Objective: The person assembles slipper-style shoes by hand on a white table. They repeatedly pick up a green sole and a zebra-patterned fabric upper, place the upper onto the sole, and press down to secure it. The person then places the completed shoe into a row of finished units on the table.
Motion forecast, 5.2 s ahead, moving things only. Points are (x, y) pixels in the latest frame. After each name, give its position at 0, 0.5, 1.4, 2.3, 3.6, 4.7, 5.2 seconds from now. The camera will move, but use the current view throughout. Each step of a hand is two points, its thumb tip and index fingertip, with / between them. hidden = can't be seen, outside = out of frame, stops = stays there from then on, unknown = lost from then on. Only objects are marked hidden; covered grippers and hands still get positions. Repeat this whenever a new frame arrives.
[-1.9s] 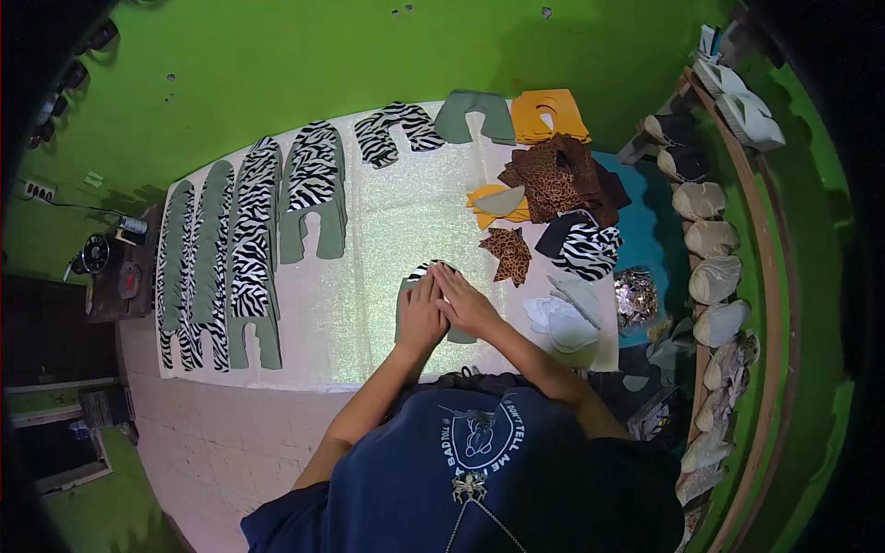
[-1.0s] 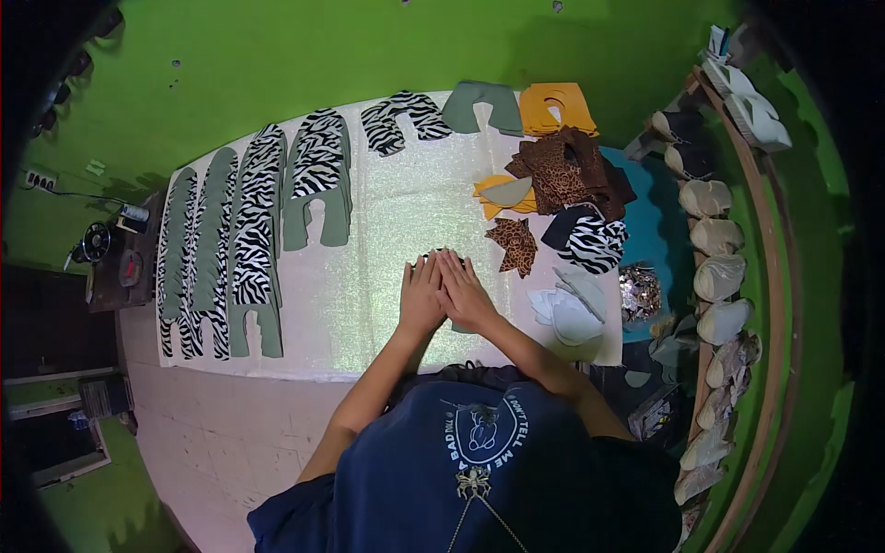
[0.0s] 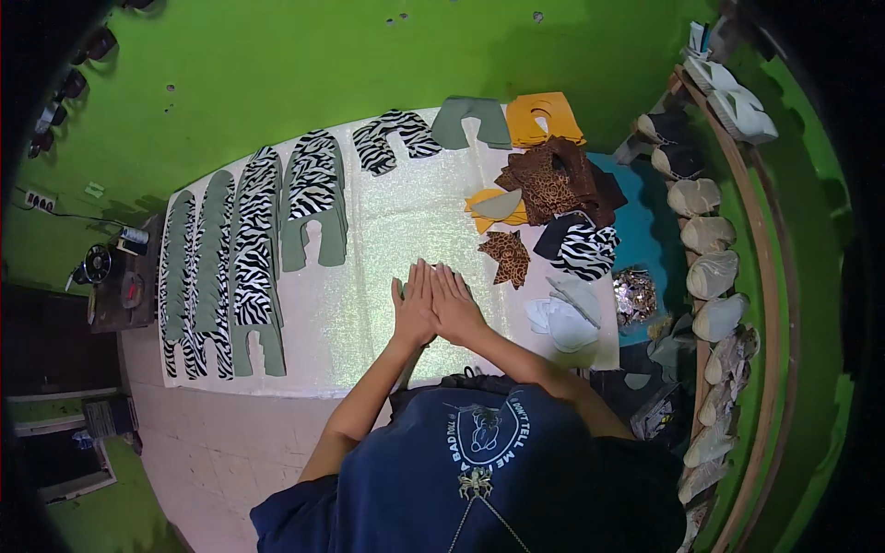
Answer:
green shoe piece with zebra toe cap: (437, 288) (437, 288) (437, 288) (437, 288) (437, 288) (432, 293) (356, 287)
left hand: (440, 300)/(429, 268) (427, 299)/(418, 269) (427, 305)/(419, 275) (418, 305)/(414, 276) (430, 313)/(424, 283) (414, 292)/(405, 290) (341, 288)/(339, 288)
right hand: (421, 307)/(436, 270) (438, 312)/(448, 276) (439, 308)/(447, 272) (443, 315)/(451, 279) (447, 328)/(457, 293) (453, 290)/(461, 282) (381, 280)/(391, 277)

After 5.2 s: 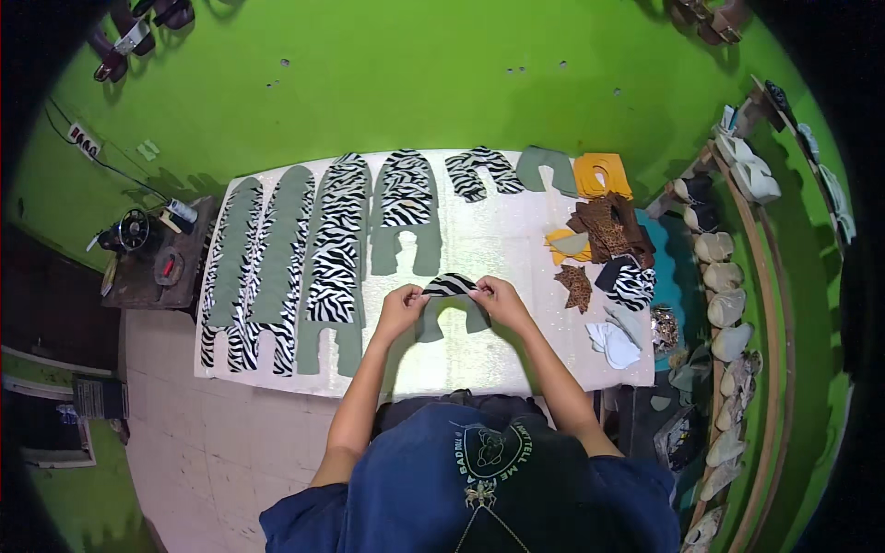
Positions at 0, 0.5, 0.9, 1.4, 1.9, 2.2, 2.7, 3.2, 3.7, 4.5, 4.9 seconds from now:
green shoe piece with zebra toe cap: (451, 297) (407, 267) (415, 240) (413, 239) (411, 236) stops
left hand: (428, 299)/(423, 298) (390, 265)/(386, 268) (400, 239)/(393, 239) (396, 240)/(390, 239) (394, 236)/(387, 238) (396, 236)/(385, 238) (392, 250)/(376, 231) (393, 276)/(378, 251) (394, 288)/(392, 274) (441, 284)/(441, 277) (497, 269)/(496, 262)
right hand: (470, 295)/(476, 294) (427, 268)/(431, 264) (433, 239)/(441, 228) (435, 238)/(442, 232) (433, 234)/(443, 231) (432, 233)/(444, 232) (433, 246)/(444, 235) (439, 273)/(447, 261) (440, 275)/(447, 263) (466, 286)/(474, 277) (515, 276)/(522, 268)

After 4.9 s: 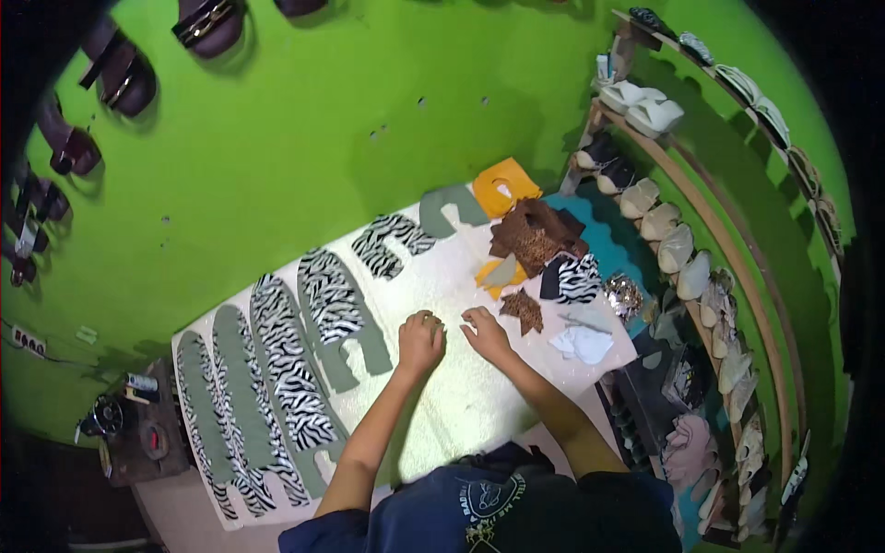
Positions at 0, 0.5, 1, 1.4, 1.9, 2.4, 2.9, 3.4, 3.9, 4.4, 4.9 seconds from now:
green U-shaped shoe piece: (448, 200) (448, 200) (448, 200) (451, 197) (477, 214) (489, 321) (495, 381) (477, 366) (473, 356) (484, 353) (484, 353)
left hand: (441, 330)/(438, 323) (443, 254)/(436, 243) (440, 243)/(419, 235) (445, 232)/(436, 229) (474, 262)/(471, 252) (464, 311)/(462, 308) (475, 373)/(474, 370) (454, 364)/(455, 362) (451, 354)/(448, 350) (479, 353)/(478, 344) (524, 332)/(524, 325)
right hand: (461, 326)/(464, 315) (488, 262)/(489, 256) (473, 235)/(473, 226) (466, 234)/(467, 225) (476, 217)/(467, 222) (475, 317)/(471, 318) (500, 377)/(492, 370) (490, 354)/(490, 347) (487, 347)/(489, 338) (504, 354)/(506, 341) (549, 335)/(552, 327)

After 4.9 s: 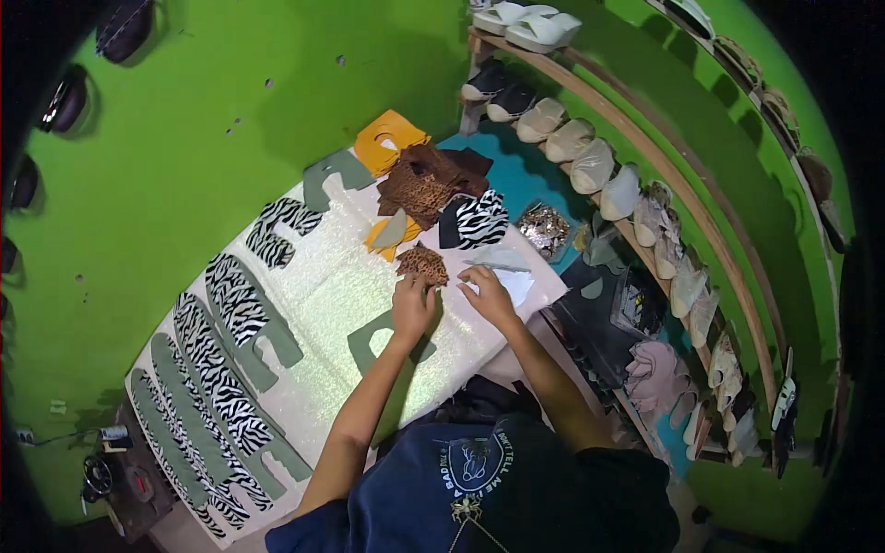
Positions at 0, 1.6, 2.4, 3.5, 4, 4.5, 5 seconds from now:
zebra-print toe cap: hidden (485, 230) (488, 236) (394, 295) (372, 314) stops
left hand: (431, 289)/(429, 282) (484, 244)/(484, 225) (484, 239)/(485, 231) (372, 307)/(372, 307) (351, 330)/(348, 331) stops
right hand: (462, 286)/(463, 277) (491, 237)/(500, 229) (484, 250)/(491, 234) (406, 290)/(402, 280) (380, 308)/(378, 298) stops

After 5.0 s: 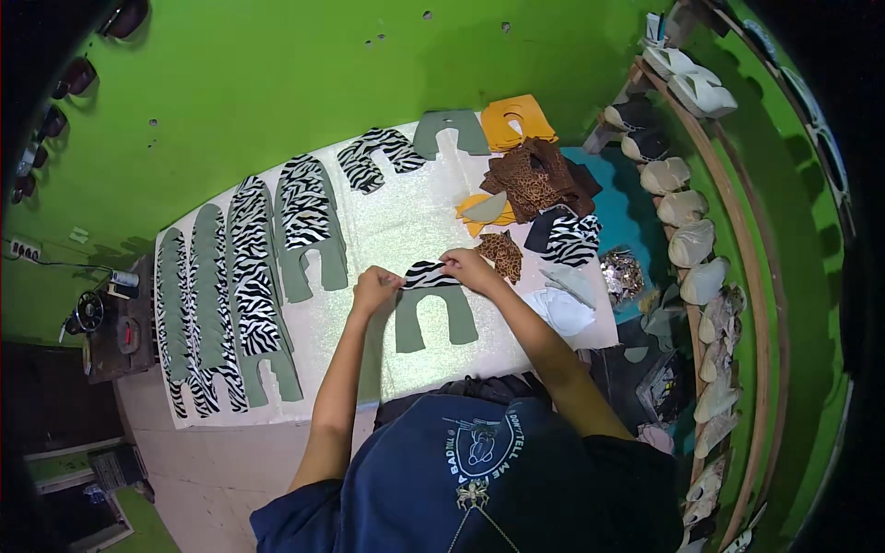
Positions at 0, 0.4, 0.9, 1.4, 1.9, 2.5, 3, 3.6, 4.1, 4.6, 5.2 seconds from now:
left hand: (402, 281)/(395, 281) (390, 281)/(385, 282) (447, 316)/(443, 296) (445, 320)/(443, 298) (445, 321)/(442, 298) (445, 320)/(442, 298) (445, 318)/(442, 293) (446, 315)/(441, 287) (441, 306)/(432, 276) (417, 308)/(407, 279) (415, 309)/(408, 279)
right hand: (440, 273)/(440, 263) (440, 273)/(441, 263) (440, 273)/(441, 263) (439, 274)/(442, 264) (440, 274)/(442, 264) (439, 273)/(443, 266) (440, 274)/(444, 266) (442, 275)/(444, 263) (442, 275)/(447, 262) (438, 278)/(443, 264) (407, 296)/(414, 265)

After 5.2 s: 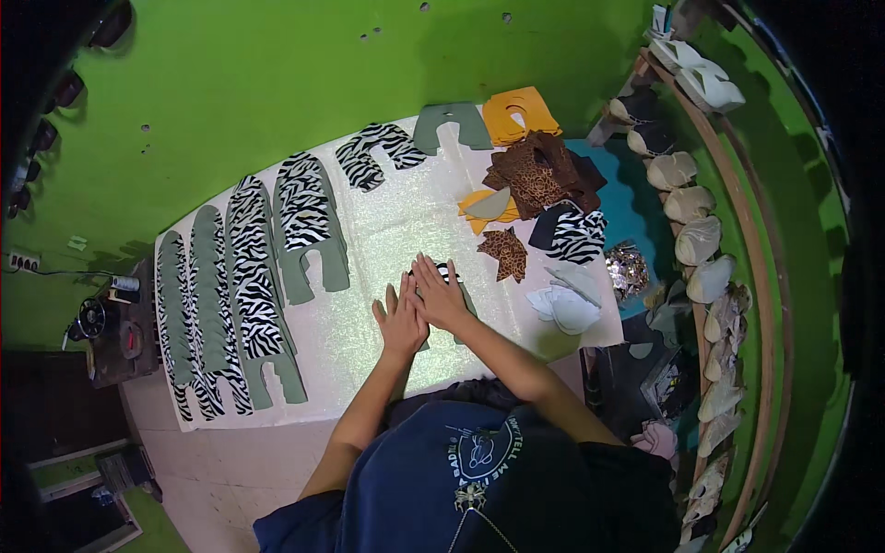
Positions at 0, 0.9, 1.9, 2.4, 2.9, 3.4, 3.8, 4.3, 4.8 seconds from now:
green U-shaped shoe piece: (463, 301) (463, 301) (463, 301) (463, 301) (463, 301) (424, 314) (408, 325) (251, 412) (178, 379)
zebra-print toe cap: (436, 271) (436, 271) (436, 271) (436, 271) (436, 271) (433, 272) (424, 278) (383, 299) (307, 294)
left hand: (418, 308)/(411, 278) (437, 308)/(431, 278) (429, 308)/(425, 280) (427, 308)/(423, 279) (422, 305)/(408, 278) (409, 281)/(396, 273) (415, 287)/(402, 274) (370, 312)/(369, 307) (301, 307)/(302, 309)
right hand: (410, 295)/(416, 263) (436, 310)/(448, 275) (416, 311)/(432, 276) (431, 302)/(445, 270) (435, 302)/(449, 272) (460, 280)/(466, 266) (452, 285)/(454, 279) (418, 306)/(419, 299) (341, 296)/(341, 289)

